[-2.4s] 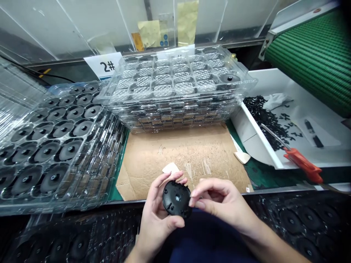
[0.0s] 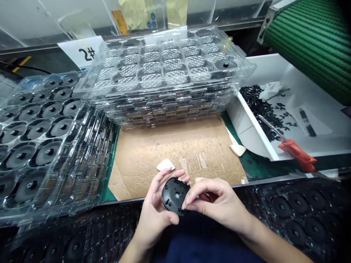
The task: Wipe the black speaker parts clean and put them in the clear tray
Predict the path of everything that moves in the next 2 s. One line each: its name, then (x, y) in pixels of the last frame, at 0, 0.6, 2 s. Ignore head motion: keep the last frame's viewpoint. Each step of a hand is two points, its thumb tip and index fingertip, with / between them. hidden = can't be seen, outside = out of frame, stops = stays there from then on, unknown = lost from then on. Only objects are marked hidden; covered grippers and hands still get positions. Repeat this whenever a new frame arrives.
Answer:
black round speaker part: (175, 196) (182, 201) (187, 203)
left hand: (177, 221)/(169, 170) (185, 231)/(177, 173) (195, 231)/(185, 175)
right hand: (186, 210)/(185, 207) (195, 210)/(203, 222) (200, 219)/(202, 219)

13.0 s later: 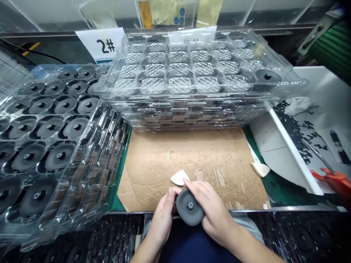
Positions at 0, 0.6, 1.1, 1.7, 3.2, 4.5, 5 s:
black round speaker part: (190, 207) (169, 192) (155, 185) (175, 194) (199, 238) (181, 200) (181, 207)
white wedge-shaped sponge: (180, 178) (180, 178) (177, 177) (171, 176) hidden hidden (180, 190)
left hand: (174, 187)/(188, 195) (152, 193)/(164, 177) (139, 191)/(148, 173) (182, 201)/(178, 176) (194, 218)/(203, 215) (174, 208)/(178, 179) unknown
right hand: (201, 205)/(184, 181) (181, 201)/(177, 172) (175, 189)/(169, 186) (191, 211)/(174, 193) outside (198, 189)/(191, 185) (208, 233)/(186, 210)

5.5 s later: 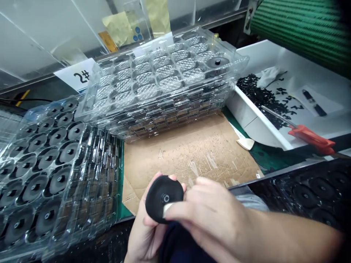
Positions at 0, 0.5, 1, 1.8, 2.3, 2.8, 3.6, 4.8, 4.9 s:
black round speaker part: (165, 199) (171, 207) (179, 205) (172, 193) (172, 186) (170, 187) (167, 189) (174, 182) (166, 190)
white wedge-shaped sponge: (169, 210) (195, 168) (166, 188) (215, 172) (148, 190) (168, 181) (191, 187) (163, 197) (170, 208)
left hand: (160, 205)/(162, 176) (155, 214)/(168, 182) (163, 200)/(172, 176) (159, 211)/(161, 175) (169, 200)/(166, 182) unknown
right hand: (185, 215)/(165, 207) (198, 170)/(187, 163) (191, 194)/(172, 189) (215, 179)/(205, 162) (177, 212)/(156, 197) (190, 185)/(172, 185) (191, 187)/(177, 176) (183, 202)/(163, 191) (170, 203)/(152, 198)

